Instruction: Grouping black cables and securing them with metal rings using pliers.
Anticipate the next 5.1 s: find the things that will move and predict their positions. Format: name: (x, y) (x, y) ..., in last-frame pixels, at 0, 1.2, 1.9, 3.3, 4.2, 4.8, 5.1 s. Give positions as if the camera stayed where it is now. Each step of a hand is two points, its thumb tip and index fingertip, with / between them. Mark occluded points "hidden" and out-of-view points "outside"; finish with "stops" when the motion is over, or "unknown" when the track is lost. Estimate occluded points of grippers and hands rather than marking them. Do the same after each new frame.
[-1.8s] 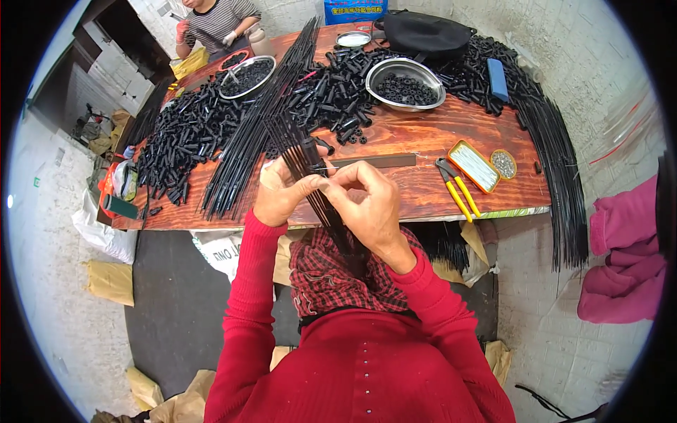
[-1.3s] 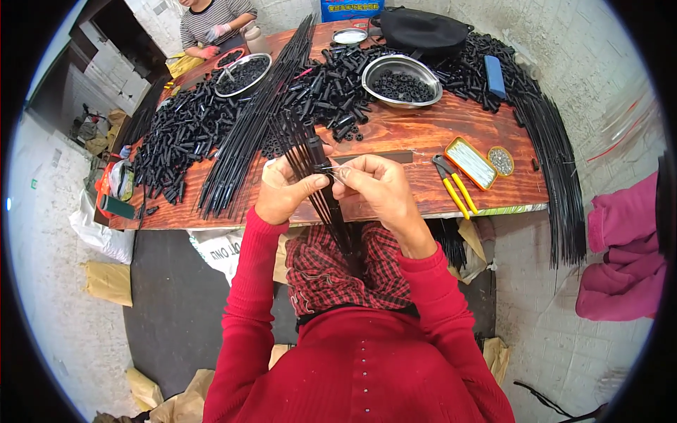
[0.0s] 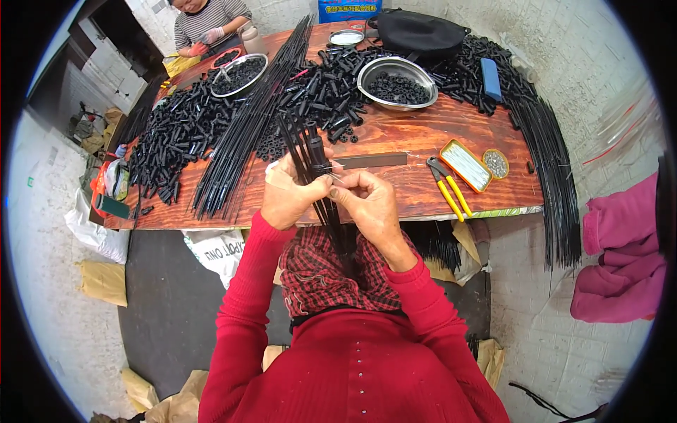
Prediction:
bundle of black rods with plastic hub and wire: (323, 192) (318, 195) (315, 193) (307, 198) stops
left hand: (331, 178)/(327, 151) (302, 186)/(310, 150) (302, 177)/(307, 149) (311, 181)/(305, 150) (305, 189)/(300, 162) stops
right hand: (331, 189)/(336, 188) (326, 195)/(330, 193) (325, 193)/(327, 193) (319, 197)/(321, 190) (308, 198)/(318, 200) (319, 190)/(329, 191) (322, 183)/(334, 194)

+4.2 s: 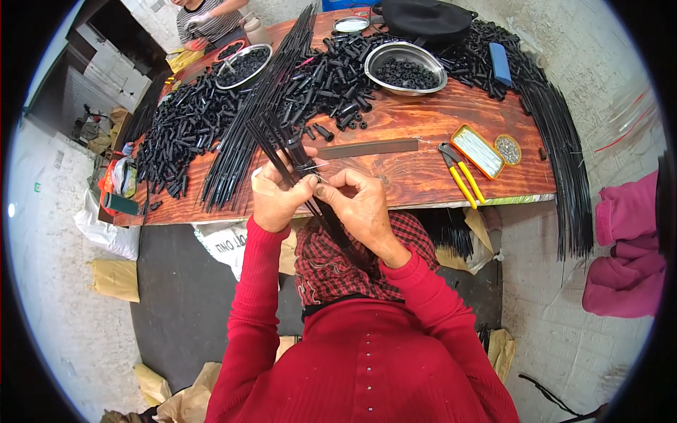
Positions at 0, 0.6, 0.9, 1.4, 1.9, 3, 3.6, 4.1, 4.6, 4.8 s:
left hand: (316, 179)/(311, 151) (314, 184)/(313, 149) (317, 183)/(316, 150) (313, 181)/(314, 148) (325, 181)/(320, 152) (299, 171)/(303, 130) (302, 188)/(310, 148) (312, 183)/(317, 147) (323, 177)/(318, 146) (326, 177)/(322, 147)
right hand: (319, 188)/(330, 190) (330, 180)/(341, 181) (333, 172)/(345, 184) (327, 185)/(339, 184) (324, 186)/(335, 185) (320, 191)/(330, 182) (322, 192)/(331, 197) (325, 193)/(332, 190) (333, 188)/(334, 180) (341, 187)/(340, 179)

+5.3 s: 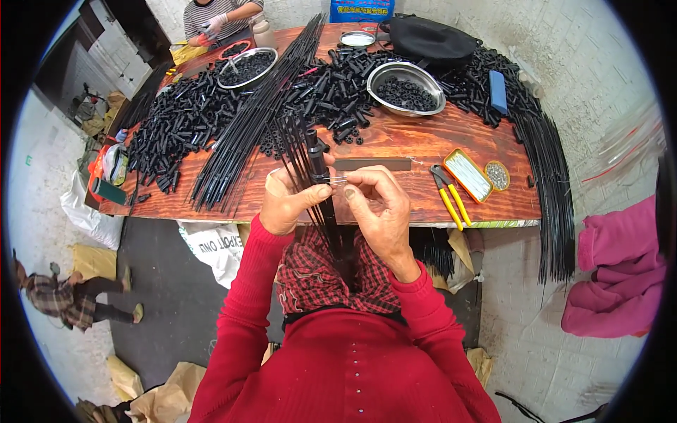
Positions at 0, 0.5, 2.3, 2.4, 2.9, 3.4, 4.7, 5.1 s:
bundle of black rods with plastic hub and wire: (320, 200) (321, 201) (315, 209) (315, 210) (318, 207) (318, 210) (310, 201) (306, 203)
yellow-handled pliers: (449, 192) (449, 192) (445, 191) (441, 190) (397, 210) (383, 211) (368, 212) (363, 216)
left hand: (330, 190)/(328, 160) (329, 191)/(327, 162) (325, 210)/(328, 178) (326, 210)/(329, 179) (331, 207)/(334, 177) (333, 209)/(334, 177) (321, 198)/(326, 173) (322, 202)/(329, 181)
right hand: (350, 189)/(351, 178) (340, 193)/(341, 191) (449, 205)/(455, 204) (448, 205)/(453, 204) (402, 226)/(403, 241) (385, 235)/(411, 239) (371, 234)/(382, 229) (361, 241)/(371, 245)

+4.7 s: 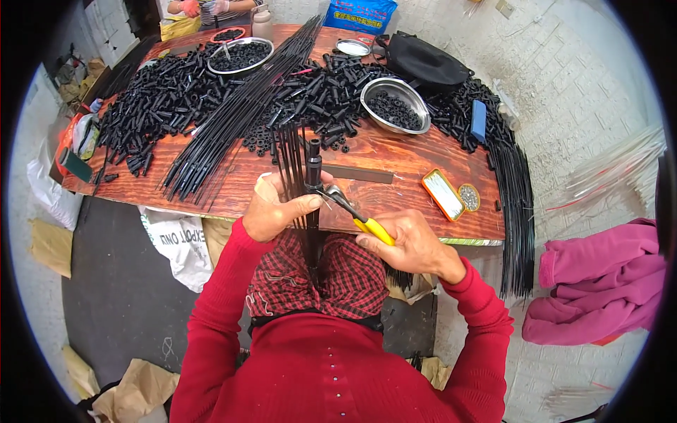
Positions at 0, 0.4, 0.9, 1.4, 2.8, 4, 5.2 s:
bundle of black rods with plastic hub and wire: (306, 204) (305, 206) (298, 203) (296, 204) (301, 209) (305, 209) (311, 224)
yellow-handled pliers: (363, 221) (357, 225) (338, 221) (334, 221) (346, 190) (372, 200) (372, 234)
left hand: (320, 202)/(325, 178) (323, 207)/(329, 186) (311, 200)/(318, 182) (312, 201)/(315, 184) (317, 206)/(318, 187) (323, 206)/(326, 183) (334, 233)/(338, 201)
right hand: (363, 243)/(373, 238) (352, 249)/(359, 253) (334, 234)/(334, 230) (329, 232)/(337, 227) (340, 210)/(335, 193) (393, 212)/(380, 191) (372, 228)/(385, 258)

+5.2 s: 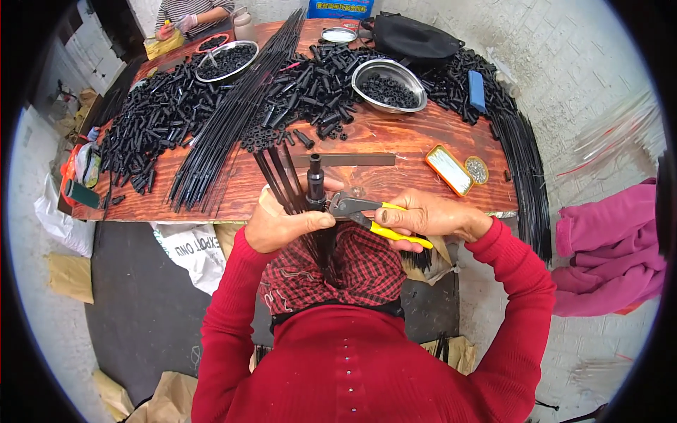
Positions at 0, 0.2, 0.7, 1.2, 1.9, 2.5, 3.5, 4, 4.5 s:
yellow-handled pliers: (377, 218) (378, 229) (372, 214) (371, 211) (376, 211) (379, 213) (372, 204) (373, 208) (372, 210)
left hand: (336, 222)/(337, 188) (330, 226)/(335, 190) (318, 216)/(322, 186) (320, 211)/(324, 182) (330, 209)/(333, 182) (329, 222)/(333, 189) (323, 213)/(323, 172) (326, 210)/(326, 176) (326, 209)/(327, 178)
right hand: (375, 212)/(393, 242) (382, 215)/(409, 248) (386, 230)/(398, 200) (385, 239)/(396, 193) (391, 237)/(406, 205) (391, 227)/(397, 217) (383, 217)/(380, 220) (390, 222)/(381, 207) (391, 220)/(393, 209)

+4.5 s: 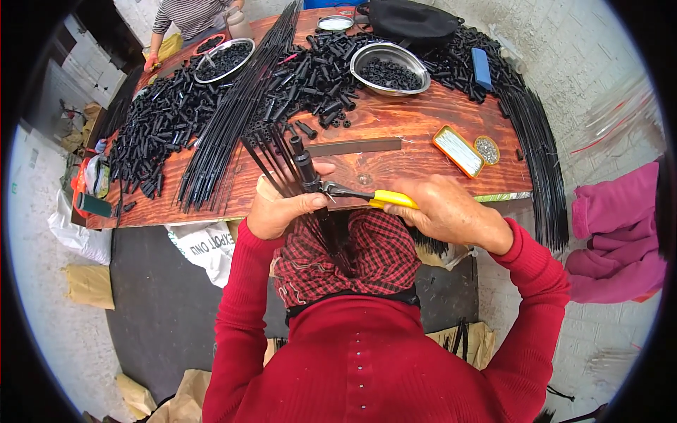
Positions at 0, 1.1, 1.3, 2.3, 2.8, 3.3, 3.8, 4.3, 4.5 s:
bundle of black rods with plastic hub and wire: (307, 202) (314, 200) (311, 212) (313, 207) (315, 197) stops
yellow-handled pliers: (376, 198) (377, 207) (379, 226) (372, 231) (388, 214) (380, 206) (379, 202) (376, 203) (370, 205)
left hand: (327, 201)/(326, 168) (330, 205)/(328, 174) (331, 221)/(332, 185) (328, 227)/(334, 187) (310, 182)/(328, 157) (318, 184)/(341, 165) (320, 183)/(338, 165) (318, 183)/(337, 165) (312, 183)/(333, 166)
right hand: (396, 208)/(397, 195) (401, 232)/(388, 183) (402, 218)/(385, 253) (396, 214)/(378, 271) (398, 229)/(385, 230) (403, 223)/(381, 220) (405, 219)/(382, 221) (395, 216)/(384, 226) (387, 216)/(375, 228)

